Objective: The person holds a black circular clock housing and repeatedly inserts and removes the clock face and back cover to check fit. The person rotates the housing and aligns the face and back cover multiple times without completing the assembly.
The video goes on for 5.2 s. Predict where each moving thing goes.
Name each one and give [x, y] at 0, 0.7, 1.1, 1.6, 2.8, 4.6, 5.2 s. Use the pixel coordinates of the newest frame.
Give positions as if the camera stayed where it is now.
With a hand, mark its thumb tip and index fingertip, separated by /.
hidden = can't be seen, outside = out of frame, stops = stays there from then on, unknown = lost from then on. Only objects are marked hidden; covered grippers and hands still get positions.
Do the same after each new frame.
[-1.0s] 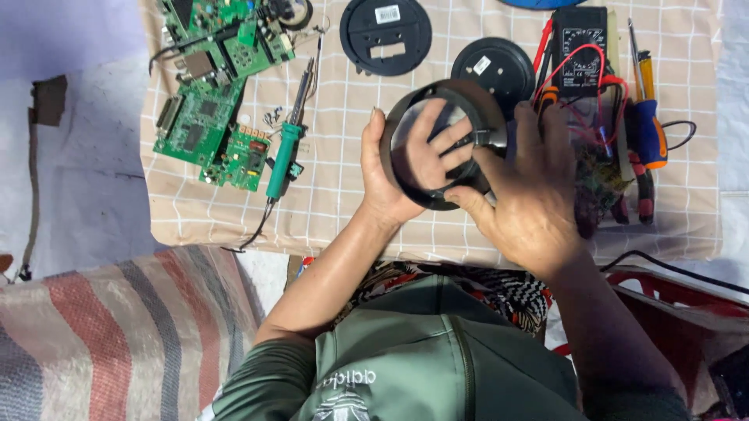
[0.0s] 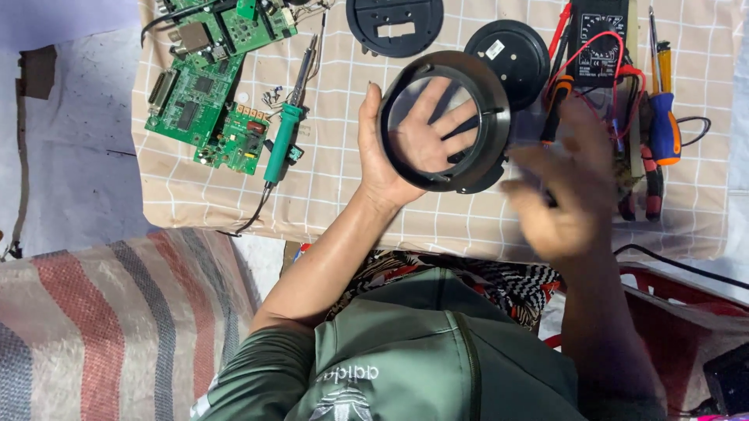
black round clock housing with clear lens: [444, 122] [450, 135] [439, 130] [448, 141] [403, 109] [409, 104] [429, 99]
black notched clock plate with movement: [470, 154] hidden hidden hidden [508, 153] [450, 153] [450, 153]
left hand: [372, 89]/[446, 79] [382, 100]/[453, 91] [370, 97]/[452, 95] [376, 101]/[454, 94] [331, 90]/[400, 70] [317, 75]/[410, 44] [348, 81]/[423, 52]
right hand: [509, 179]/[515, 155] [450, 200]/[480, 151] [468, 207]/[489, 148] [457, 201]/[463, 157] [513, 158]/[530, 129] unknown

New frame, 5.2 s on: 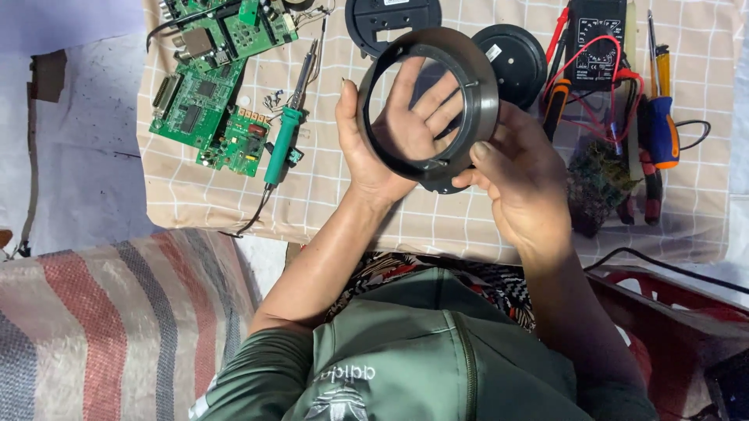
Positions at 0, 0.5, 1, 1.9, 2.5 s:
black round clock housing with clear lens: [427, 104] [442, 122] [433, 131] [441, 140] [375, 105]
left hand: [347, 87]/[421, 58] [356, 94]/[459, 83] [357, 106]/[435, 85] [366, 111]/[445, 91] [298, 101]/[374, 69]
right hand: [475, 149]/[477, 107] [496, 144]/[491, 100] [517, 139]/[524, 103] [435, 215]/[451, 172] [453, 170]/[465, 139]

